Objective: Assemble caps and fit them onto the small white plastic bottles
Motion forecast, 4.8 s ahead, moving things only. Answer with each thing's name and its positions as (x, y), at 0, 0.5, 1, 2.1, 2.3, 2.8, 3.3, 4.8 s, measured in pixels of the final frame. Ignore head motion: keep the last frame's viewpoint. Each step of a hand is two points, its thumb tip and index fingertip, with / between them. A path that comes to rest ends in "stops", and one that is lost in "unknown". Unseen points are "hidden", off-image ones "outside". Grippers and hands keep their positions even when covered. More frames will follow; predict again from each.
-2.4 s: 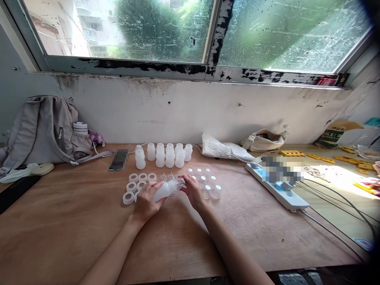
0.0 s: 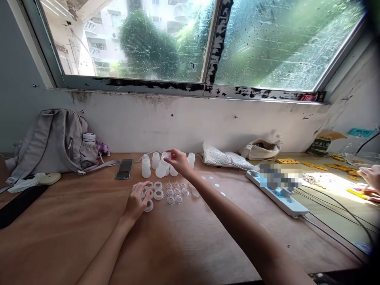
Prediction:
white plastic screw ring: (148, 206) (148, 206) (148, 205) (162, 197) (171, 196) (174, 194) stops
clear silicone nipple: (179, 199) (179, 199) (179, 199) (182, 195) (182, 191) (179, 192) (177, 193) (177, 196)
left hand: (149, 191)/(150, 183) (148, 194)/(150, 193) (151, 199)/(149, 198) (169, 198)/(167, 188) (178, 197)/(176, 187) (175, 198)/(173, 190) (176, 199)/(175, 188) (173, 197)/(174, 192)
right hand: (165, 159)/(165, 153) (155, 159)/(156, 155) (154, 159)/(156, 152) (185, 195)/(183, 189) (188, 193)/(185, 186) (184, 193)/(182, 187) (185, 193)/(180, 192) (178, 197)/(178, 195)

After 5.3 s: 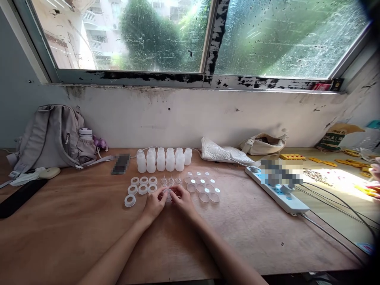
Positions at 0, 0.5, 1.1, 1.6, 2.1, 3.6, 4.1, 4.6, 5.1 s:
left hand: (167, 192)/(170, 189) (166, 194)/(167, 196) (167, 192)/(168, 194) (168, 194)/(167, 197) (167, 193)/(167, 196) (166, 193)/(169, 189) (167, 192)/(167, 192) stops

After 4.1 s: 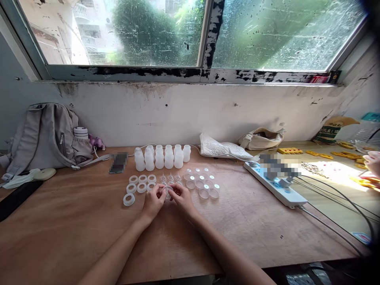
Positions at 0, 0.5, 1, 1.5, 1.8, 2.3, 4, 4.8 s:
white plastic bottle: (159, 158) (159, 158) (159, 158) (159, 158) (159, 158) (159, 158) hidden (155, 194)
white plastic screw ring: (166, 190) (168, 191) (168, 191) (168, 191) (168, 191) (168, 190) (183, 182) (181, 183)
clear silicone nipple: (167, 189) (168, 190) (169, 191) (169, 191) (169, 191) (169, 190) (187, 182) (185, 183)
right hand: (169, 190)/(167, 188) (169, 191)/(168, 190) (168, 190)/(170, 193) (170, 191)/(169, 190) (170, 193)/(169, 189) (170, 192)/(170, 188) (190, 176)/(188, 180) (188, 177)/(186, 181)

